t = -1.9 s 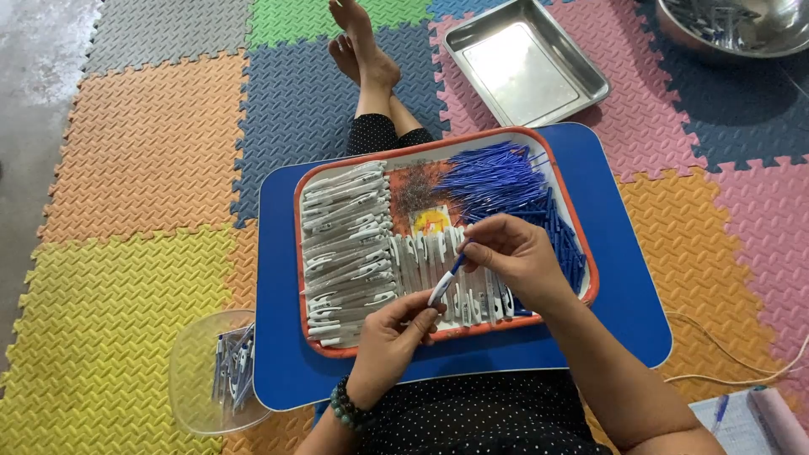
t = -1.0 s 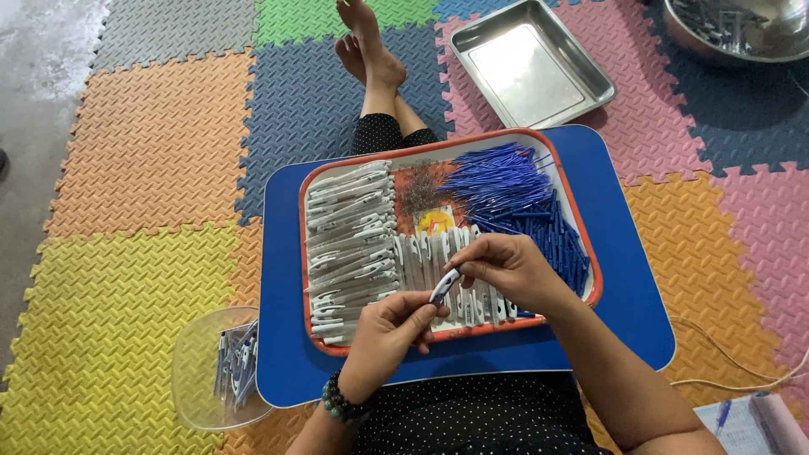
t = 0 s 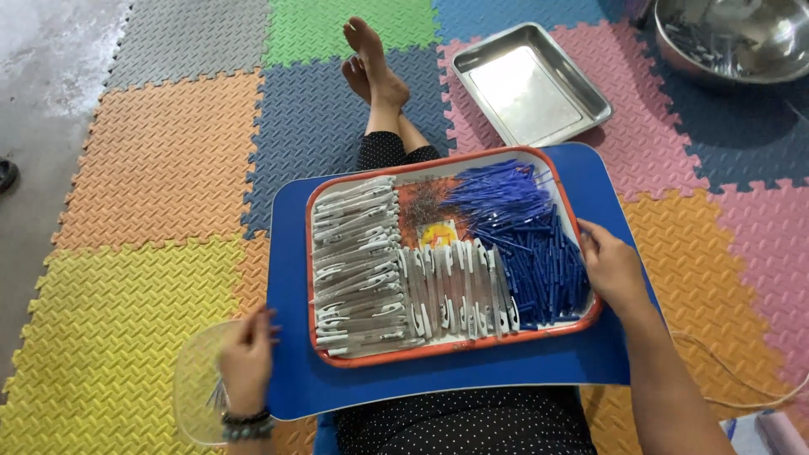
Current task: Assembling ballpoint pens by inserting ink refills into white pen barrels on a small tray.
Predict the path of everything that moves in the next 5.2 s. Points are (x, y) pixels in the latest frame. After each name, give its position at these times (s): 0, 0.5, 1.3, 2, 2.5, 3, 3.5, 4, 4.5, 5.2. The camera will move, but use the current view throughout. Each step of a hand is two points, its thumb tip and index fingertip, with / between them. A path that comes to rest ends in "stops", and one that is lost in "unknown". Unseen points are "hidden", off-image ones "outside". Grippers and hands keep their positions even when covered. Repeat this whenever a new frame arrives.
white pen barrel: hidden hidden hidden hidden (448, 292) (452, 301) (432, 291) (430, 293) (445, 308) (429, 300)
left hand: (266, 319)/(266, 307) (311, 315)/(302, 304) (453, 321)/(450, 296) (478, 310)/(467, 274) (451, 319)/(455, 286) (455, 320)/(459, 294) (434, 315)/(429, 280) (427, 318)/(429, 286) (437, 328)/(448, 301) (433, 319)/(430, 288)
right hand: (584, 239)/(582, 225) (585, 257)/(586, 238) (437, 249)/(440, 242) (446, 234)/(436, 223) (471, 264)/(469, 245) (466, 293)/(460, 283) (520, 264)/(523, 259) (519, 265)/(514, 258) (514, 261)/(519, 243) (553, 254)/(557, 251)

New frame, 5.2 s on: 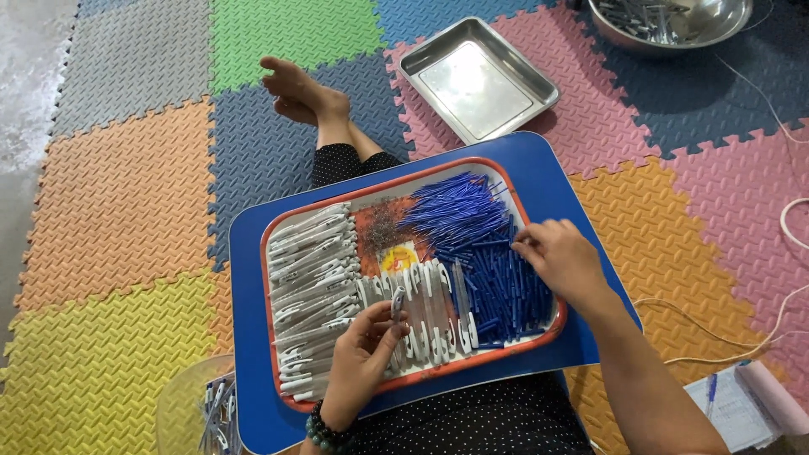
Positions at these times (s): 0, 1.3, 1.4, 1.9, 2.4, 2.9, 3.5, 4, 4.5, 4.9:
white pen barrel: (396, 316) (412, 312) (414, 310) (413, 315) (421, 317) (416, 322) (320, 331) hidden hidden hidden
white pen barrel: hidden hidden hidden hidden hidden (464, 313) (464, 313) (464, 313) (454, 291) (450, 300)
dark blue pen plunger: (513, 236) (428, 271) (433, 273) hidden hidden hidden hidden hidden hidden hidden
left hand: (401, 335)/(395, 303) (413, 331)/(412, 302) (414, 334)/(413, 310) (409, 333)/(413, 316) (416, 336)/(422, 321) (414, 340)/(419, 325) (328, 335)/(330, 316) (190, 377)/(167, 364) (465, 333)/(477, 324) (445, 306)/(447, 289)
right hand: (517, 247)/(521, 243) (437, 265)/(431, 252) (440, 264)/(438, 256) (438, 280)/(438, 279) (444, 289)/(443, 287) (435, 291)/(436, 291) (428, 259)/(420, 252) (411, 239)/(419, 236) (475, 238)/(468, 224) (481, 247)/(483, 232)

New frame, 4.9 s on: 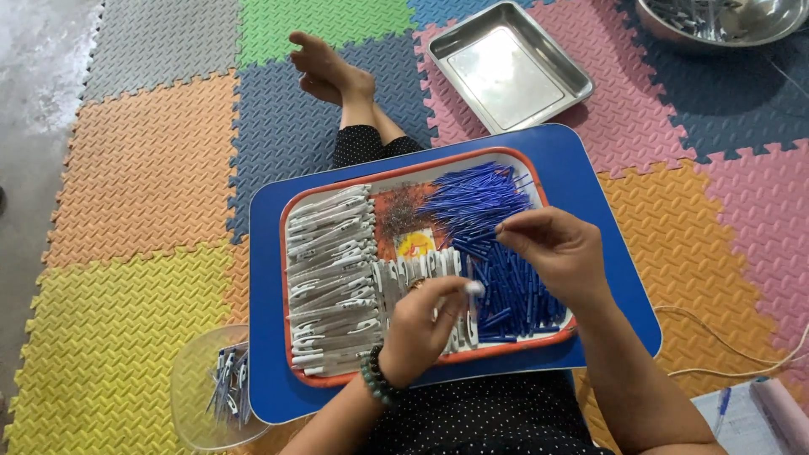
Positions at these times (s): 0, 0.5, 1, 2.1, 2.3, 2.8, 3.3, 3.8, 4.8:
white pen barrel: (470, 293) (444, 296) (400, 302) (419, 303) (429, 313) (411, 307) (426, 313) stops
thin blue ink refill: hidden hidden (501, 207) (463, 266) (463, 273) hidden hidden hidden hidden
dark blue pen plunger: hidden hidden hidden hidden hidden hidden (448, 250) (439, 263) (447, 270)
left hand: (463, 299)/(466, 282) (443, 307)/(449, 290) (399, 308)/(403, 291) (422, 316)/(424, 293) (431, 323)/(436, 299) (416, 315)/(412, 281) (431, 324)/(432, 290) (428, 324)/(431, 290) (423, 332)/(429, 315)
right hand: (505, 242)/(508, 227) (458, 288)/(457, 278) (522, 210)/(521, 203) (505, 252)/(502, 244) (487, 252)/(490, 231) (481, 278)/(472, 253) (456, 269)/(444, 230) (445, 277)/(440, 246) (448, 265)/(447, 264)

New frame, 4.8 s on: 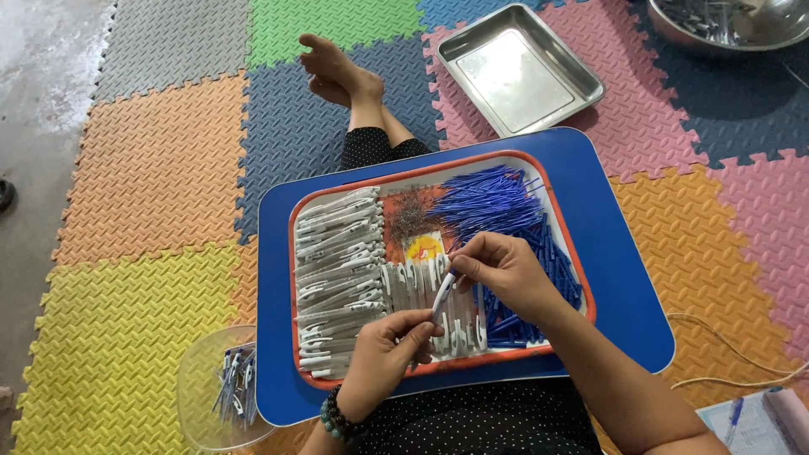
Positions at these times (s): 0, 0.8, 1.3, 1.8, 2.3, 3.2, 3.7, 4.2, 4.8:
white pen barrel: (435, 312) (438, 327) (185, 364) hidden hidden hidden hidden hidden hidden
white pen barrel: hidden hidden hidden hidden (426, 263) (421, 301) (420, 302) (434, 322) (430, 319)
thin blue ink refill: hidden hidden hidden hidden hidden hidden (503, 225) (473, 275) (436, 292)
left hand: (430, 332)/(436, 315) (431, 336)/(445, 326) (187, 386)/(180, 386) (392, 302)/(391, 286) (441, 276)/(434, 260) (427, 310)/(431, 285) (417, 302)/(426, 277) (438, 318)/(449, 294) (434, 318)/(440, 286)
right hand: (456, 266)/(455, 264) (460, 273)/(453, 275) (439, 236)/(438, 229) (440, 239)/(439, 232) (457, 241)/(457, 231) (494, 247)/(486, 240) (539, 217)/(538, 209) (510, 249)/(509, 238) (485, 250)/(478, 238)

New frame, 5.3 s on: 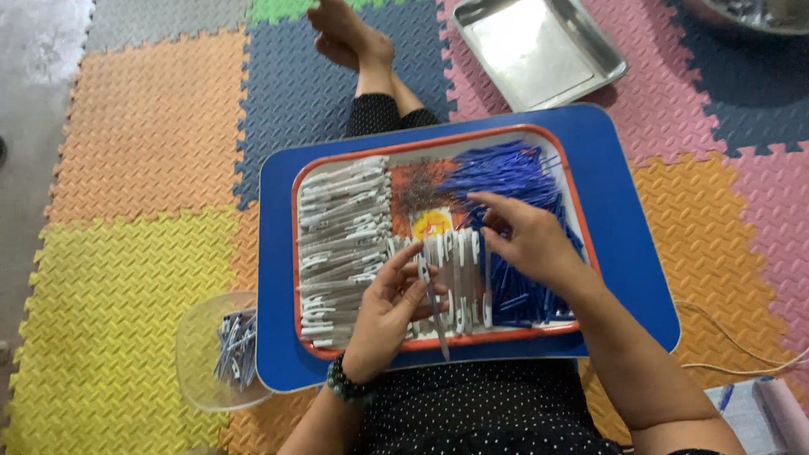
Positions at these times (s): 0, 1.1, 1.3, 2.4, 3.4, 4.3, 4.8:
white pen barrel: (432, 301) (435, 304) (437, 306) (438, 290) (187, 341) hidden hidden
white pen barrel: hidden hidden hidden hidden (484, 286) (482, 272) (447, 265)
dark blue pen plunger: (482, 225) (451, 257) (451, 261) hidden hidden hidden hidden
left hand: (425, 286)/(422, 243) (435, 295)/(440, 266) (436, 295)/(443, 269) (430, 310)/(442, 290) (188, 362)/(181, 360) (492, 317)/(493, 323) (453, 273)/(455, 252)
right hand: (488, 236)/(475, 192) (459, 249)/(454, 230) (457, 253)/(452, 240) (463, 238)/(466, 241) (441, 207)/(439, 199) (437, 203)/(429, 193) (450, 208)/(448, 192)

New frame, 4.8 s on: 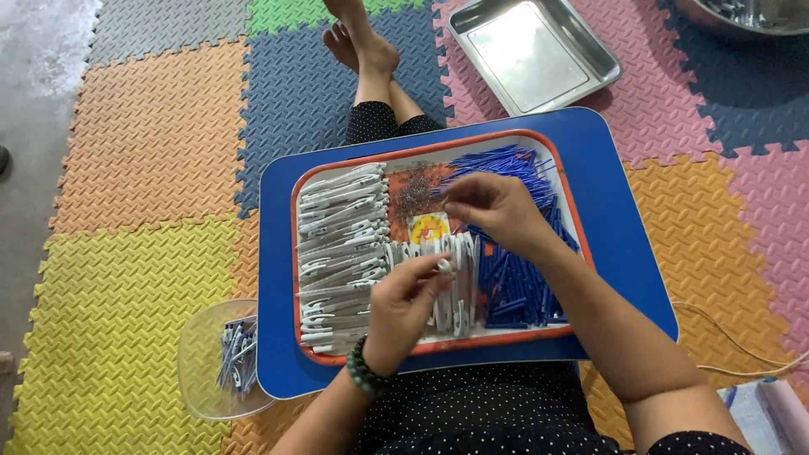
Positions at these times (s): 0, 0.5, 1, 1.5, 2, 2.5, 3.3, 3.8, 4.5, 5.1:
white pen barrel: (444, 268) (433, 272) (411, 276) (421, 279) (432, 282) (434, 289) (414, 278) (424, 281) stops
thin blue ink refill: hidden hidden hidden (526, 157) (473, 239) (455, 258) hidden hidden hidden hidden
dark blue pen plunger: hidden hidden hidden hidden hidden hidden (484, 230) (444, 251) (449, 251) (454, 245)
left hand: (449, 275)/(450, 255) (435, 281)/(432, 262) (403, 274)/(405, 247) (422, 287)/(431, 263) (431, 291)/(442, 263) (436, 295)/(446, 266) (416, 287)/(413, 246) (429, 295)/(430, 262) (432, 297)/(438, 276) (420, 301)/(428, 284)
right hand: (446, 212)/(444, 196) (439, 266)/(438, 253) (539, 168)/(529, 157) (557, 158)/(563, 149) (509, 216)/(511, 200) (474, 239)/(476, 224) (495, 225)/(496, 218) (461, 254)/(453, 246) (461, 248)/(454, 235) (461, 239)/(455, 238)

